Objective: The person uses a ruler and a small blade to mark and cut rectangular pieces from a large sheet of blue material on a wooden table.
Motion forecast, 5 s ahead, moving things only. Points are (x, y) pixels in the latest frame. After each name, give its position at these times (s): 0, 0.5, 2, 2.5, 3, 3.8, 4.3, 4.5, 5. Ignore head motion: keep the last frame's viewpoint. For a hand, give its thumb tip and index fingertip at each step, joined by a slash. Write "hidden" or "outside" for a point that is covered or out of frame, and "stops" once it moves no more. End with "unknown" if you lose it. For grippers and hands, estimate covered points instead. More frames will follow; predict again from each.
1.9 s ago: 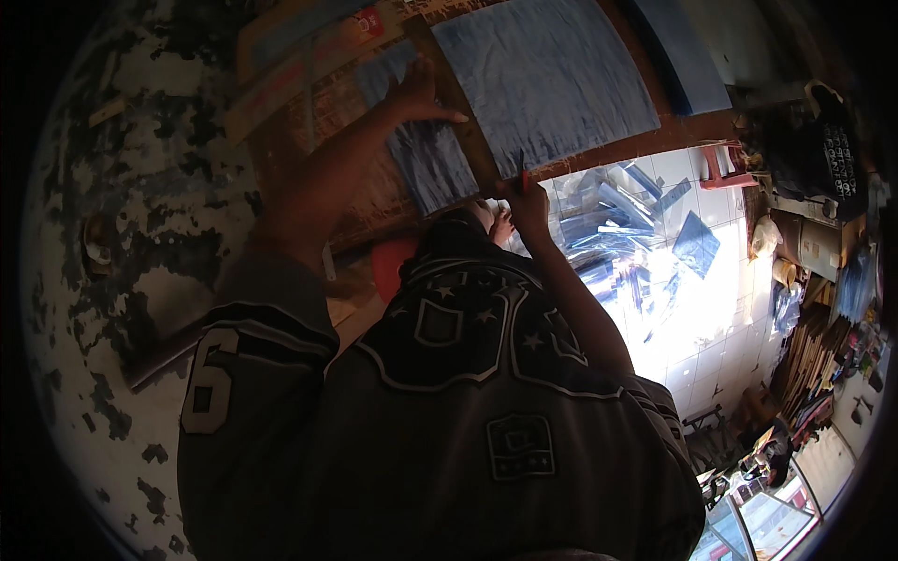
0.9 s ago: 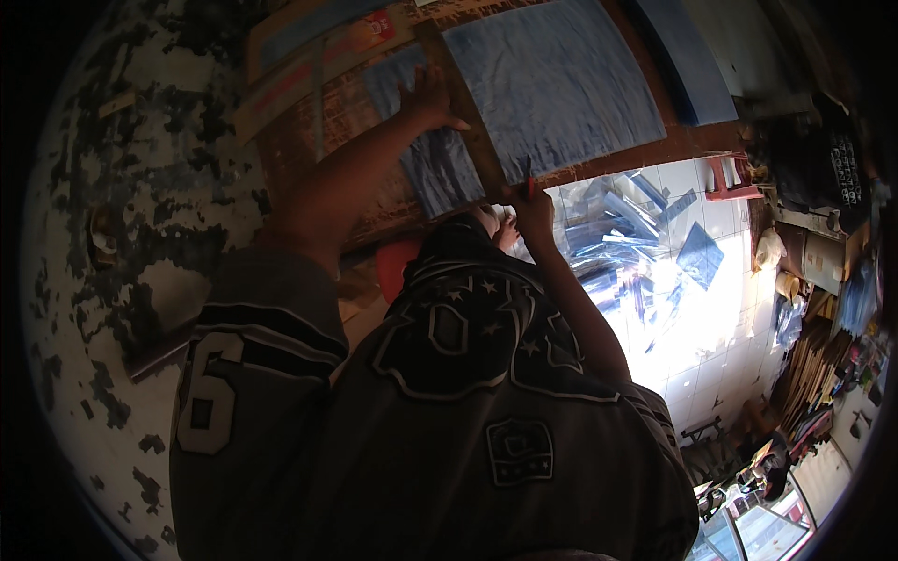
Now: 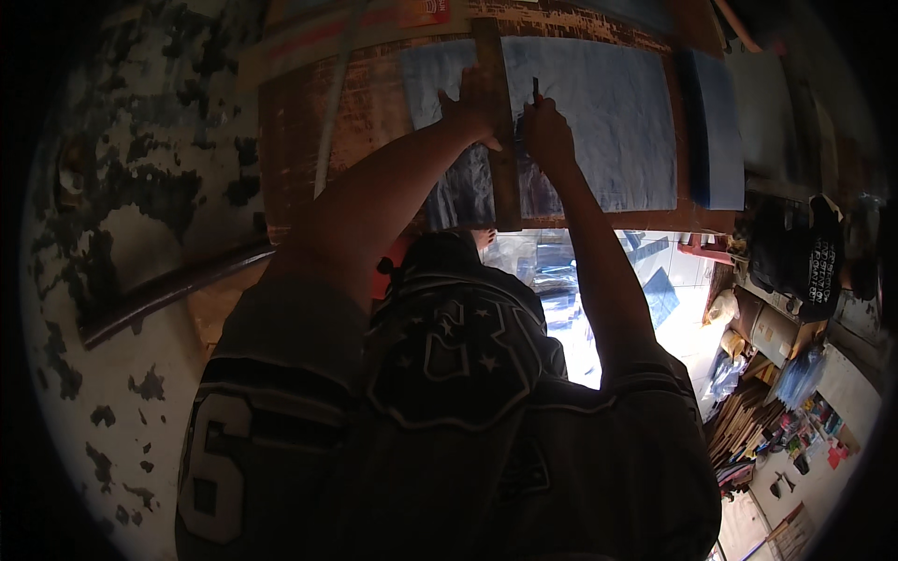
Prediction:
red utility knife: (536, 97) (501, 50) (518, 219) (521, 240) (551, 164) (502, 54) (514, 115) (516, 179) (536, 232)
right hand: (525, 108)/(536, 111) (491, 67)/(499, 61) (513, 226)/(522, 228) (510, 248)/(523, 247) (542, 176)/(549, 182) (493, 72)/(496, 69) (500, 141)/(510, 130) (506, 196)/(514, 196) (528, 243)/(538, 251)

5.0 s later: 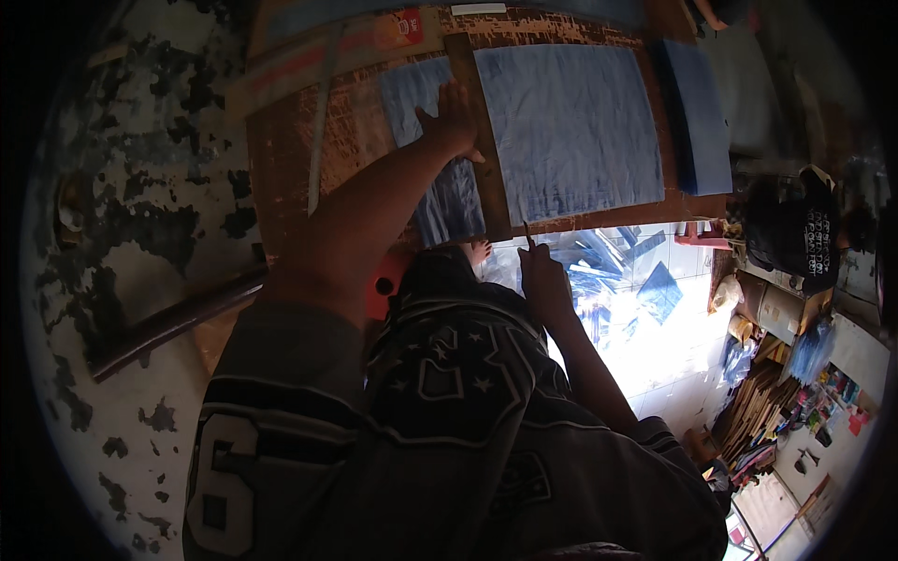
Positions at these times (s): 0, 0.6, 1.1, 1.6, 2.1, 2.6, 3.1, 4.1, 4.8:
red utility knife: (529, 240) (485, 62) (482, 74) (517, 247) (508, 107) (480, 63) (521, 258) (484, 65) (520, 134)
right hand: (521, 251)/(533, 258) (478, 86)/(482, 75) (473, 103)/(479, 91) (506, 257)/(515, 250) (503, 124)/(507, 125) (468, 94)/(473, 78) (514, 266)/(522, 266) (476, 94)/(481, 84) (518, 146)/(528, 154)

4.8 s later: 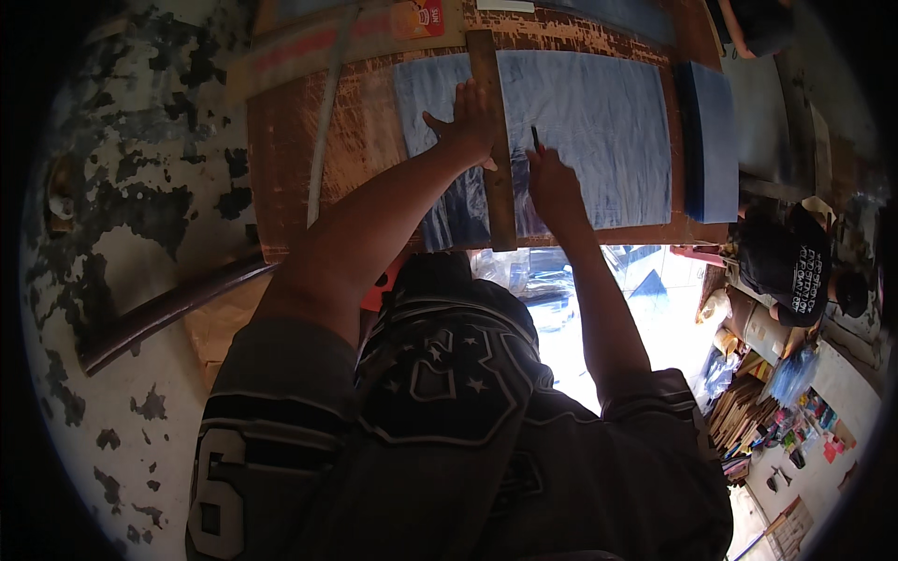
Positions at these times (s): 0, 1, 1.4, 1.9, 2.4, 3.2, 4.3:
red utility knife: (536, 143) (518, 282) (601, 249) (595, 250) (591, 262) (524, 111) (518, 223)
right hand: (533, 156)/(541, 163) (517, 286)/(519, 284) (596, 257)/(590, 264) (597, 254)/(581, 266) (590, 266)/(579, 272) (515, 121)/(526, 128) (511, 247)/(513, 244)

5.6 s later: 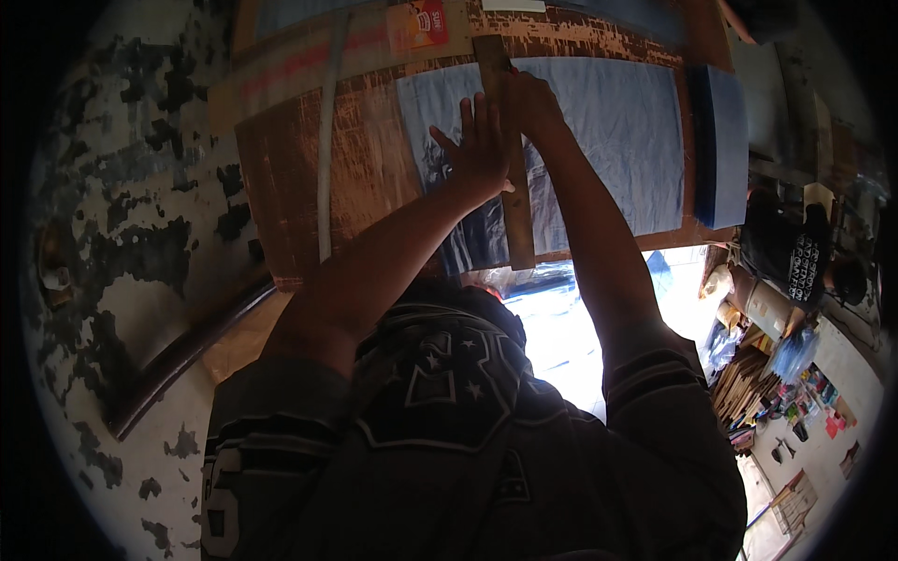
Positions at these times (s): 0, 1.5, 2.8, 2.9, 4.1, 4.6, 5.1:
red utility knife: (512, 70) (506, 67) (501, 66) (500, 67) (542, 109) (501, 66) (536, 264)
right hand: (504, 100)/(508, 91) (500, 100)/(505, 90) (495, 95)/(501, 80) (493, 98)/(499, 81) (537, 125)/(541, 125) (494, 99)/(501, 87) (533, 282)/(533, 278)

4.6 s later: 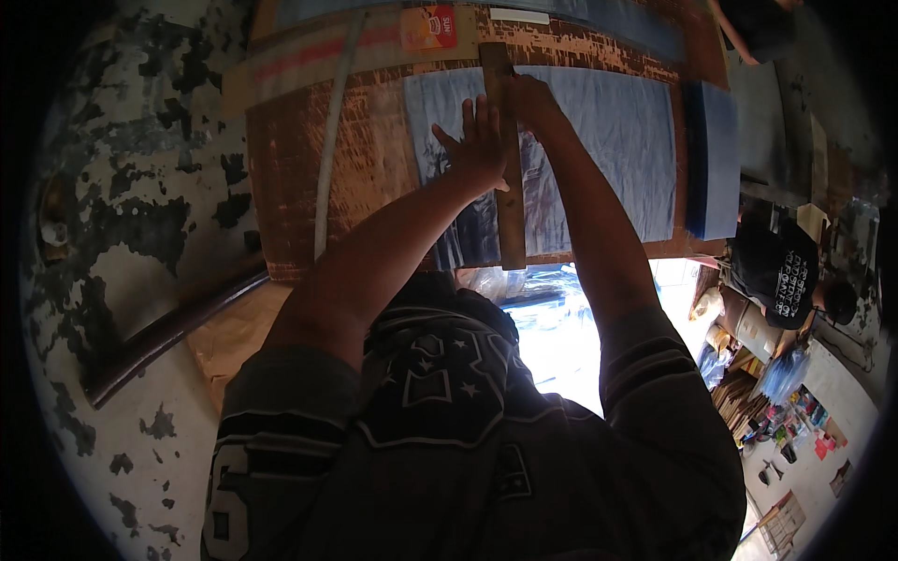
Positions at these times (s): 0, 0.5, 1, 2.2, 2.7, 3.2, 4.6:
red utility knife: (512, 74) (529, 269) (567, 164) (536, 257) (558, 282) (586, 300) (528, 313)
right hand: (503, 105)/(510, 94) (525, 288)/(525, 284) (561, 181)/(569, 187) (530, 268)/(532, 271) (551, 298)/(555, 297) (579, 296)/(574, 303) (518, 312)/(519, 312)

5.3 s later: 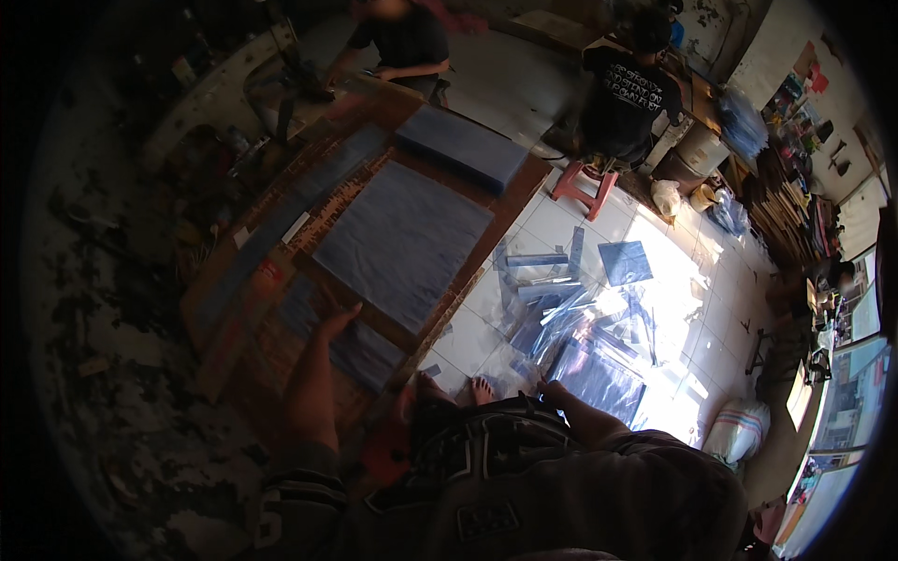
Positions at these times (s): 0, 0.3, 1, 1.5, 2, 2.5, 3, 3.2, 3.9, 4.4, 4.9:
red utility knife: hidden hidden (567, 207) (458, 220) (413, 304) (500, 308) (516, 313) (511, 314) (367, 275) (329, 261) (335, 253)
right hand: (534, 383)/(538, 395) (527, 380)/(532, 392) (571, 197)/(573, 216) (440, 208)/(453, 223) (398, 306)/(413, 313) (492, 310)/(502, 322) (515, 303)/(506, 317) (506, 307)/(501, 320) (366, 277)/(380, 283) (328, 272)/(339, 269) (335, 264)/(344, 262)

